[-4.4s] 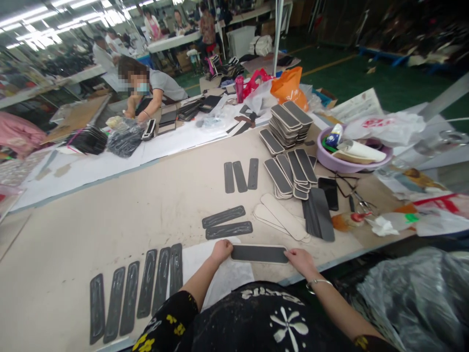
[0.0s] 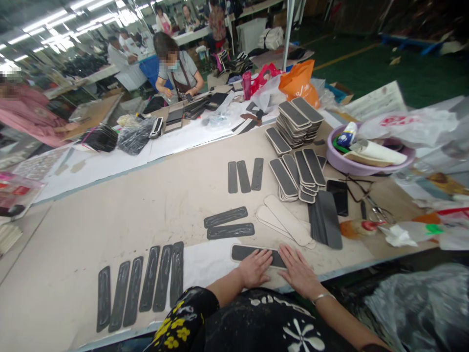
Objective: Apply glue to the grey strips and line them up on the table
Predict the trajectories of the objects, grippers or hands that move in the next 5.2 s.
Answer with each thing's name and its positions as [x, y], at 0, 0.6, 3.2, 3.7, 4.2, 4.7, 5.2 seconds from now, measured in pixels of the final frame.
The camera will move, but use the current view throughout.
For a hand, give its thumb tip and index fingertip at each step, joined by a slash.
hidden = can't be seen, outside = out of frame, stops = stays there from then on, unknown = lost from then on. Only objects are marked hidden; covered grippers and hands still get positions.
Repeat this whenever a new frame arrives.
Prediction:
dark grey strip: [259, 255] [259, 255] [299, 177] stops
dark grey strip: [232, 177] [232, 177] [232, 177] [231, 174] [230, 181] [245, 250] [255, 265]
beige rounded backing piece: [259, 255] [258, 255] [299, 178] stops
beige rounded backing piece: [288, 220] [288, 220] hidden [256, 257] stops
left hand: [271, 281]/[273, 259] [236, 272]/[239, 251] [230, 197]/[230, 200] [235, 192]/[234, 193] [223, 192]/[225, 193] [216, 257]/[213, 264] [223, 264]/[223, 268]

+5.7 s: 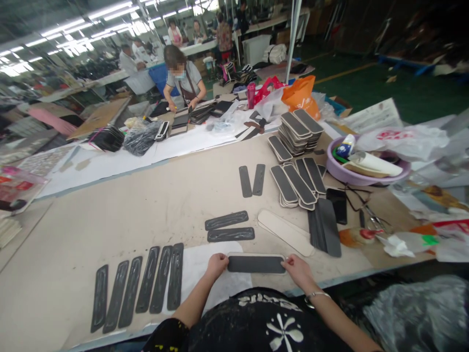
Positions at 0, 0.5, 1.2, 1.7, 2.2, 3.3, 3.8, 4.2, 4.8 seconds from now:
right hand: [284, 263]/[287, 265] [285, 262]/[285, 264] [286, 262]/[286, 262] [285, 262]/[287, 262] [284, 262]/[287, 262] [284, 261]/[287, 262] [284, 260]/[287, 260] [288, 263]/[292, 255] [252, 281]/[248, 258]

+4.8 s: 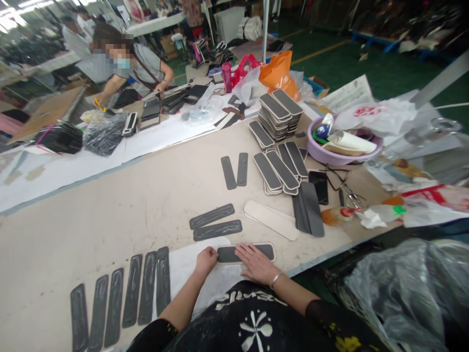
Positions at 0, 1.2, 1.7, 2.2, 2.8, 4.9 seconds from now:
dark grey strip: [245, 253] [245, 254] [247, 256] [258, 227] [281, 170] [281, 170]
beige rounded backing piece: [245, 253] [245, 253] [247, 256] [258, 226] [281, 171] [281, 171]
beige rounded backing piece: [272, 220] [272, 220] [272, 220] [272, 220] [264, 218] [247, 260]
left hand: [214, 257]/[215, 258] [222, 275]/[221, 255] [219, 273]/[220, 254] [209, 269]/[207, 257] [211, 274]/[214, 265] [217, 185]/[220, 186]
right hand: [241, 275]/[236, 253] [265, 269]/[261, 250] [270, 262]/[264, 247] [271, 232]/[276, 239] [277, 228]/[277, 217] unknown

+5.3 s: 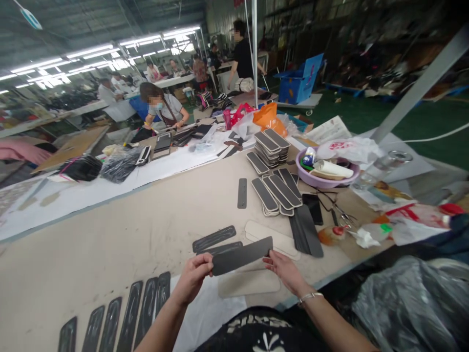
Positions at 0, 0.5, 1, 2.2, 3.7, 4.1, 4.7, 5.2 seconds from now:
dark grey strip: [242, 256] [230, 283] [237, 286] [248, 284] stops
left hand: [212, 264]/[211, 269] [209, 291]/[209, 295] [206, 294]/[207, 297] [219, 287]/[219, 291] stops
right hand: [271, 252]/[265, 253] [268, 270]/[266, 267] [266, 276]/[266, 281] unknown

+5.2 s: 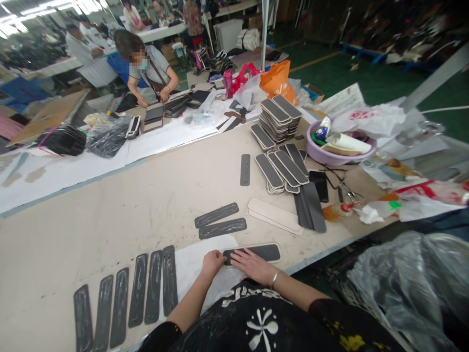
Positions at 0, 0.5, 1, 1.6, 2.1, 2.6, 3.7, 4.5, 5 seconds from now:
dark grey strip: [252, 254] [248, 255] [249, 255] [249, 255] [250, 260] hidden [289, 155] stops
beige rounded backing piece: [252, 254] [252, 254] [252, 254] [252, 254] [250, 260] hidden [289, 156] stops
beige rounded backing piece: [276, 214] [276, 214] [276, 214] [276, 214] [276, 214] [276, 214] [250, 256] [265, 241] [265, 241]
left hand: [223, 259]/[222, 262] [222, 260]/[220, 257] [262, 275]/[258, 251] [234, 278]/[231, 256] [226, 274]/[226, 255] [217, 265]/[220, 255] [229, 253]/[231, 247] [249, 187]/[246, 187] [247, 180]/[246, 182]
right hand: [241, 277]/[231, 262] [269, 267]/[265, 247] [269, 267]/[265, 248] [270, 261]/[265, 246] [266, 255]/[270, 258] unknown

